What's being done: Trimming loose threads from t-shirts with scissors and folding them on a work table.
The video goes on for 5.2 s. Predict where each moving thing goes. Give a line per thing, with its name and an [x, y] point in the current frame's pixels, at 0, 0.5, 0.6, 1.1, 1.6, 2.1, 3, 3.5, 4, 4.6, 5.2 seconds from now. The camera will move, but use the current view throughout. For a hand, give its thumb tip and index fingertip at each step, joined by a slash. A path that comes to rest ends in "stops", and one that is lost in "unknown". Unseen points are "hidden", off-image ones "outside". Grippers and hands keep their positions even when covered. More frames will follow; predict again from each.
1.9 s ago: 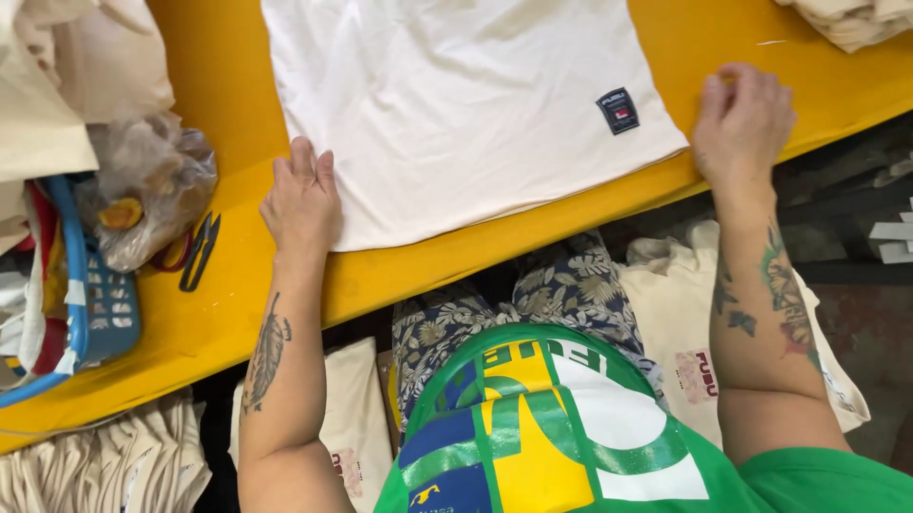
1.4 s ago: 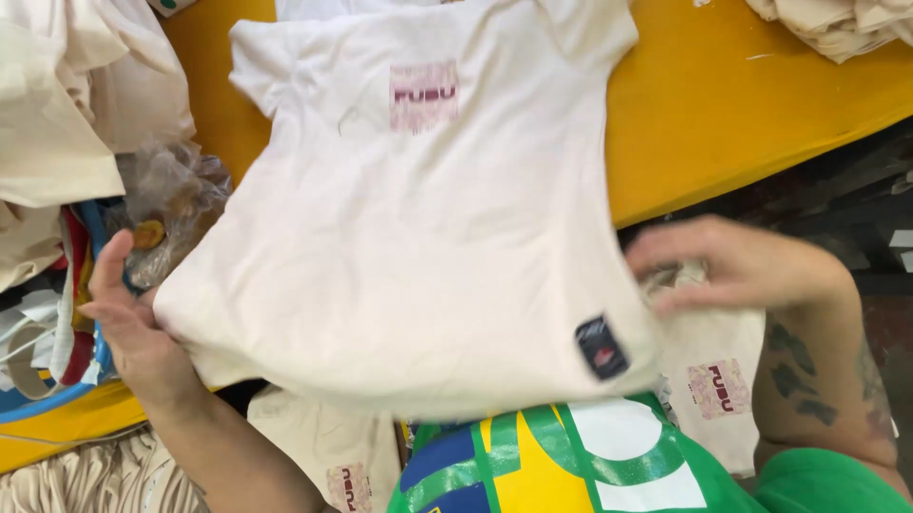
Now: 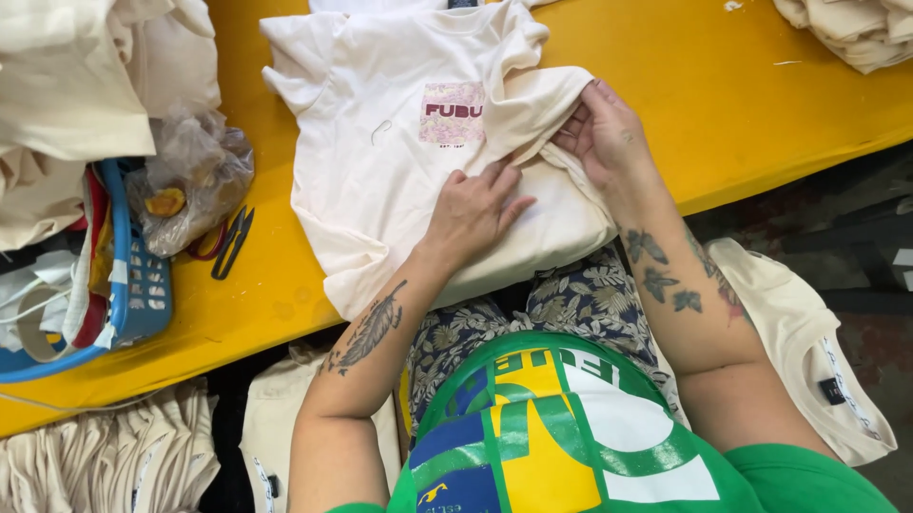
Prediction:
cream FUBU t-shirt: [428, 164] [419, 157] [419, 157] [408, 158] [478, 151] [501, 157] [521, 177] [533, 123] [538, 118] [515, 148] [508, 147]
black thread snips: [233, 242] [233, 242] [233, 242] [233, 242] [233, 242] [233, 242] [233, 242] [233, 242] [233, 242] [233, 242] [257, 238]
left hand: [534, 200]/[516, 177] [501, 147]/[489, 143] [498, 144]/[492, 139] [468, 124]/[469, 109] [297, 64]/[271, 67] [407, 128]/[409, 107] [502, 147]/[490, 123] [329, 136]/[373, 114] [324, 168]/[371, 134] [335, 200]/[314, 171] [267, 257]/[256, 243]
right hand: [577, 80]/[565, 85] [588, 87]/[561, 84] [587, 85]/[559, 86] [564, 88]/[541, 101] [573, 104]/[576, 83] [517, 143]/[516, 116] [501, 116]/[519, 127] [497, 108]/[479, 106] [502, 105]/[487, 98] [436, 143]/[440, 142] [404, 161]/[419, 135]

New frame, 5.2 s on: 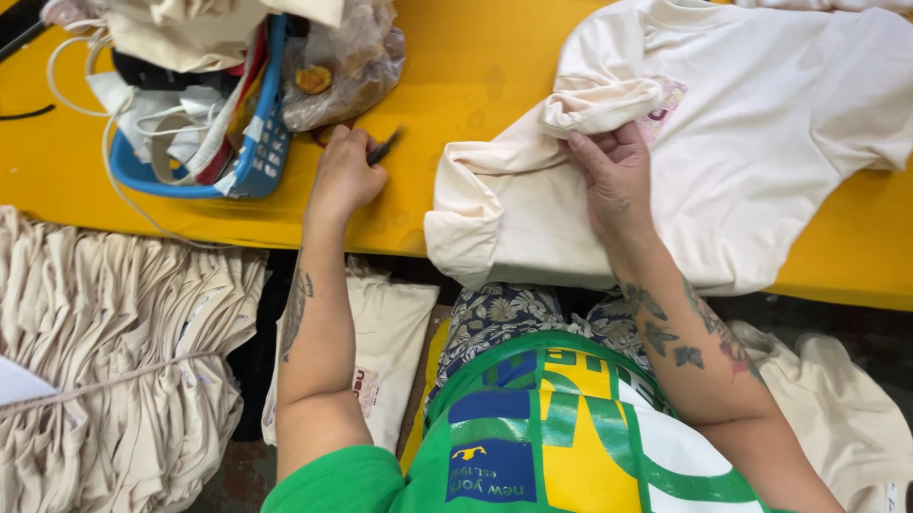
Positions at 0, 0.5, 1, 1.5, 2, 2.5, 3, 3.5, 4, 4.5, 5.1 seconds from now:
cream FUBU t-shirt: [685, 157] [683, 160] [666, 156] [669, 154] [668, 150] [670, 149] [681, 152] [691, 149] [688, 153] [692, 149] [685, 154]
black thread snips: [381, 148] [426, 136] stops
red-handled scissors: [324, 137] [337, 154] [350, 170] [374, 159] [374, 159] [374, 159] [374, 159] [374, 159] [379, 155] [466, 165] [490, 160]
small orange snack piece: [312, 78] [312, 78] [312, 78] [311, 95] [317, 98] [320, 87] hidden hidden hidden hidden hidden
left hand: [376, 169]/[372, 152] [346, 142]/[341, 143] [343, 194]/[328, 186] [298, 110]/[284, 80] [310, 116]/[300, 96] [312, 103]/[308, 93] [618, 455]/[660, 435] [533, 318]/[558, 264] [372, 191]/[359, 172] [448, 191]/[458, 145] [464, 180]/[479, 137]
right hand: [566, 129]/[593, 108] [581, 131]/[599, 113] [586, 122]/[591, 110] [587, 128]/[593, 97] [586, 129]/[594, 96] [581, 135]/[595, 100] [588, 133]/[599, 119] [596, 128]/[601, 119] [575, 133]/[596, 110] [572, 135]/[591, 110] [567, 143]/[582, 117]

